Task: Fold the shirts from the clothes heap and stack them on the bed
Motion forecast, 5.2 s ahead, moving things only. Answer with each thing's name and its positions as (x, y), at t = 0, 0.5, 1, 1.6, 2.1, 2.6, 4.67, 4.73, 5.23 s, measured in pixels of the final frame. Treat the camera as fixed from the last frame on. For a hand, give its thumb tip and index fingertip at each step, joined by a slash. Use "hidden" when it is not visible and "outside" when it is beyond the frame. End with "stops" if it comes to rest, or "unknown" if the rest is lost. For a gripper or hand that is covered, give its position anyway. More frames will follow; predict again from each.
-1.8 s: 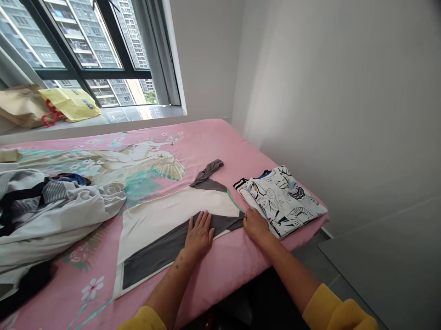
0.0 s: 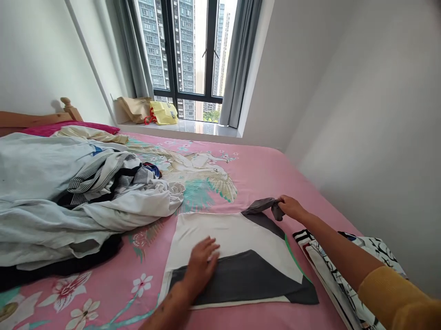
cream shirt with gray sleeves and green collar: (233, 252) (233, 254) (234, 254) (232, 262) (231, 262) (230, 265) (227, 258) stops
left hand: (215, 253)/(218, 245) (187, 219)/(183, 220) (183, 218)/(183, 217) (178, 229)/(180, 230) (175, 251)/(182, 247) (188, 248)/(190, 233) outside/(279, 308) outside/(280, 309) (270, 325)/(273, 309)
right hand: (281, 203)/(278, 205) (290, 206)/(286, 206) (291, 202)/(287, 202) (315, 219)/(314, 219) unknown

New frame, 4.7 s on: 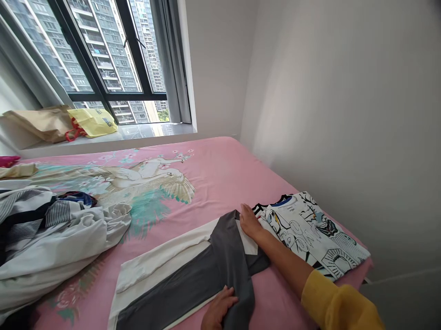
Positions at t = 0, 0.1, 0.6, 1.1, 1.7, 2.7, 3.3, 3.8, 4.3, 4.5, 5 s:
cream shirt with gray sleeves and green collar: (191, 270) (191, 270) (190, 271) (189, 272) (189, 273) (186, 283) (191, 284) (194, 275) (195, 277) stops
left hand: (239, 324)/(237, 299) (240, 325)/(237, 300) (230, 322)/(234, 302) (226, 323)/(232, 303) (229, 324)/(234, 304) (208, 289)/(208, 280) (189, 309)/(188, 322) (179, 295)/(173, 286) (179, 289)/(176, 291) (161, 293)/(163, 296) outside
right hand: (239, 216)/(237, 207) (237, 218)/(233, 210) (232, 214)/(237, 222) unknown

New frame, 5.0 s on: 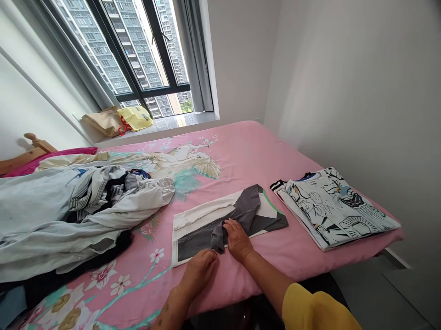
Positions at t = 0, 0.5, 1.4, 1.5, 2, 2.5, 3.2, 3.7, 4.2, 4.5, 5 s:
cream shirt with gray sleeves and green collar: (225, 224) (225, 224) (225, 221) (229, 220) (233, 215) (223, 219) (223, 224) stops
left hand: (214, 259)/(216, 263) (210, 237)/(210, 241) (209, 222)/(204, 226) (215, 212)/(212, 215) (230, 181)/(227, 184) (198, 183)/(196, 184) (185, 222)/(182, 225) (183, 224)/(181, 226) (206, 229)/(206, 223) (183, 220)/(178, 217) (178, 221)/(178, 217)
right hand: (231, 236)/(222, 226) (231, 236)/(222, 226) (224, 263)/(214, 258) (217, 278)/(206, 267) (207, 221)/(213, 205) (225, 219)/(229, 214) (235, 223)/(233, 219) (240, 212)/(238, 212) (241, 214)/(239, 211) (241, 214)/(237, 210) (233, 197)/(233, 198)

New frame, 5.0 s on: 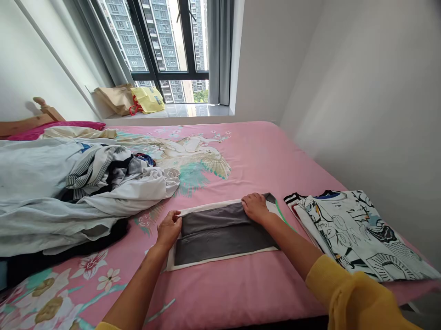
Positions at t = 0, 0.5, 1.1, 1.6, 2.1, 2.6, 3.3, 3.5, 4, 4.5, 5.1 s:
left hand: (180, 218)/(180, 213) (180, 216)/(180, 213) (180, 217)/(181, 214) (180, 216)/(180, 214) (187, 217)/(188, 211) (237, 216)/(238, 207) (252, 219)/(251, 215) (249, 217)/(251, 217) (234, 214)/(237, 208) (237, 225)/(237, 214) (250, 215)/(252, 215)
right hand: (244, 203)/(243, 203) (242, 201)/(241, 202) (243, 205)/(239, 201) (243, 199)/(238, 198) (242, 196)/(241, 195) (249, 191)/(253, 195) (257, 186)/(260, 191) (255, 187)/(259, 191) (246, 198)/(244, 193) (266, 208)/(258, 202) (257, 208)/(250, 203)

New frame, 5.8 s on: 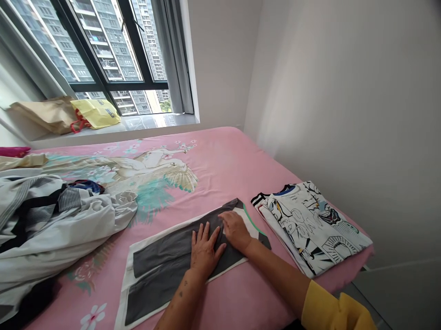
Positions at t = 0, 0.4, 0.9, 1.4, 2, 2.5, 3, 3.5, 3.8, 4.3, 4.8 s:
left hand: (221, 241)/(219, 226) (217, 237)/(220, 230) (199, 239)/(202, 231) (188, 249)/(185, 233) (175, 261)/(173, 240) (209, 259)/(209, 237) (193, 249)/(194, 234) (217, 239)/(219, 238) stops
right hand: (225, 220)/(218, 215) (235, 207)/(231, 205) (223, 210)/(222, 209) (227, 205)/(226, 205) (224, 223)/(222, 211) (216, 250)/(210, 240) (226, 225)/(220, 221) (231, 207)/(234, 215) (234, 211)/(236, 211) (238, 206)/(239, 202) (233, 208)/(234, 209)

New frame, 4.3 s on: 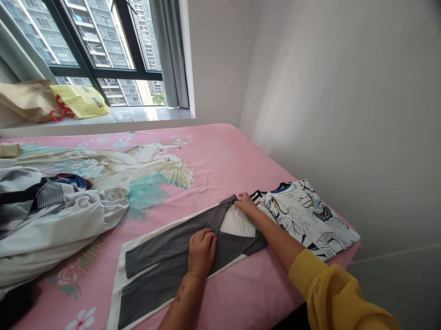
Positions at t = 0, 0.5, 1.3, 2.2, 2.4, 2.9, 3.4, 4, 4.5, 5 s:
left hand: (214, 238)/(216, 237) (213, 238)/(215, 237) (212, 239)/(215, 239) (212, 238)/(215, 237) (210, 238)/(213, 235) (210, 236)/(208, 224) (210, 242)/(204, 227) (146, 268)/(140, 250) outside/(107, 313) (127, 328)/(124, 297)
right hand: (235, 204)/(236, 200) (231, 205)/(232, 207) (226, 203)/(229, 207) (233, 200)/(230, 197) (226, 216)/(217, 210) (216, 223)/(211, 212) (220, 218)/(219, 206) (206, 275)/(207, 241) (237, 281)/(239, 252) (242, 285)/(241, 264)

